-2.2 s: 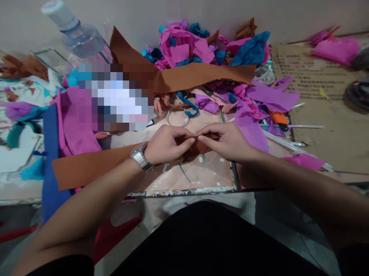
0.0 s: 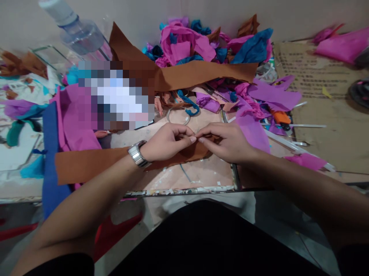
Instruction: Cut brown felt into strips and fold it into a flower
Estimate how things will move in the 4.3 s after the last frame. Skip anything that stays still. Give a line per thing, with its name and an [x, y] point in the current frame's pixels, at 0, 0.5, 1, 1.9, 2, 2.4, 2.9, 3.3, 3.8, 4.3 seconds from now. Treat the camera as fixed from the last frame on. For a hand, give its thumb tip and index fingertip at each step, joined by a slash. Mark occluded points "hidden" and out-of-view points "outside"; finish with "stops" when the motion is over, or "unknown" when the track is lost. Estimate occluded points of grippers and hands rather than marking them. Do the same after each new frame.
left hand: [199, 140]/[195, 144] [196, 143]/[197, 144] [186, 135]/[195, 133] [196, 142]/[193, 144] [196, 143]/[193, 144] [192, 138]/[194, 137] [195, 137]/[194, 139] [197, 137]/[196, 139] [189, 127]/[187, 131] [198, 138]/[195, 138]
right hand: [203, 140]/[196, 138] [203, 139]/[196, 138] [205, 134]/[199, 132] [203, 140]/[195, 137] [202, 140]/[195, 137] [202, 137]/[197, 134] [203, 135]/[198, 134] [201, 137]/[198, 138] [207, 131]/[206, 133] [201, 137]/[198, 138]

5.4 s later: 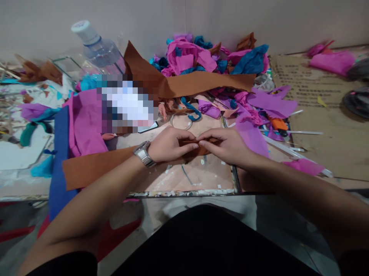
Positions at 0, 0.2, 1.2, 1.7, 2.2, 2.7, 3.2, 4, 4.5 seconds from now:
left hand: [197, 146]/[196, 146] [196, 145]/[198, 144] [193, 147]/[196, 137] [183, 141]/[192, 137] [182, 140]/[187, 137] [196, 141]/[192, 141] [197, 143]/[193, 147] [199, 145]/[197, 143] [195, 145]/[198, 146]

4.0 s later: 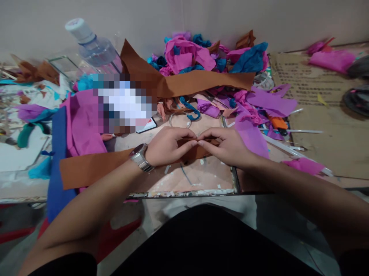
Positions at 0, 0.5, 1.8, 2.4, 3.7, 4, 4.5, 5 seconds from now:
left hand: [198, 144]/[196, 143] [194, 145]/[197, 146] [191, 138]/[190, 135] [193, 141]/[192, 138] [192, 143]/[192, 139] [190, 140]/[189, 137] [196, 142]/[191, 142] [197, 140]/[195, 140]
right hand: [201, 143]/[199, 141] [203, 144]/[196, 141] [200, 142]/[197, 132] [203, 141]/[197, 139] [203, 141]/[195, 138] [204, 140]/[196, 139] stops

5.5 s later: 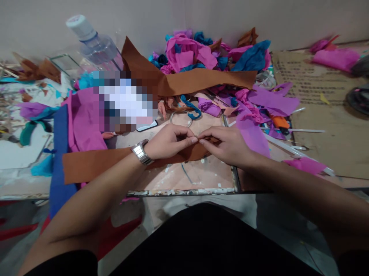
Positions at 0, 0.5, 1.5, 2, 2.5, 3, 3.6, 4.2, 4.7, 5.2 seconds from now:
right hand: [203, 141]/[199, 140] [203, 143]/[198, 142] [202, 143]/[199, 144] [203, 142]/[201, 143] [204, 142]/[202, 143] [204, 142]/[202, 143] [205, 144]/[203, 146] [204, 144]/[203, 146] [207, 138]/[206, 139] [206, 139]/[205, 139]

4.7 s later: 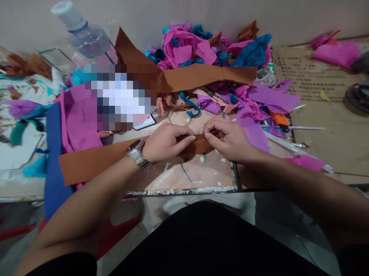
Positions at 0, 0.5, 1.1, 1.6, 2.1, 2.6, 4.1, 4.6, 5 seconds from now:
left hand: [195, 139]/[196, 142] [193, 139]/[191, 140] [193, 143]/[191, 147] [195, 146]/[193, 148] [194, 144]/[193, 146] [195, 147]/[192, 150] [196, 144]/[193, 148] stops
right hand: [207, 136]/[206, 137] [205, 137]/[204, 137] [207, 139]/[201, 140] [202, 145]/[198, 145] [200, 144]/[199, 145] [200, 145]/[196, 144] [201, 144]/[195, 144] [200, 145]/[195, 146] [201, 141]/[198, 142]

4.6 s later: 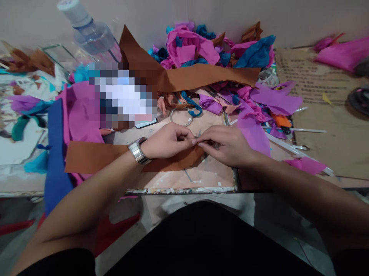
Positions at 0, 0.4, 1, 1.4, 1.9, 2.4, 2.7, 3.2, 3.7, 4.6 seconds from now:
long brown felt strip: [123, 150] [124, 149] [126, 149] [127, 148] [127, 147] [128, 146] [127, 147] [120, 145] [116, 145] [122, 145]
left hand: [198, 143]/[194, 148] [199, 142]/[195, 146] [200, 142]/[195, 146] [198, 142]/[196, 143] [198, 142]/[198, 143] [196, 141]/[195, 141] [197, 142]/[196, 143] [189, 132]/[190, 132] [179, 125]/[183, 124] [196, 141]/[193, 145]
right hand: [201, 145]/[196, 145] [203, 141]/[200, 142] [202, 142]/[201, 143] [203, 142]/[202, 144] [204, 140]/[205, 143] [204, 139]/[202, 141] [203, 140]/[203, 143] [206, 134]/[209, 138] [208, 132]/[210, 135] [202, 140]/[201, 142]

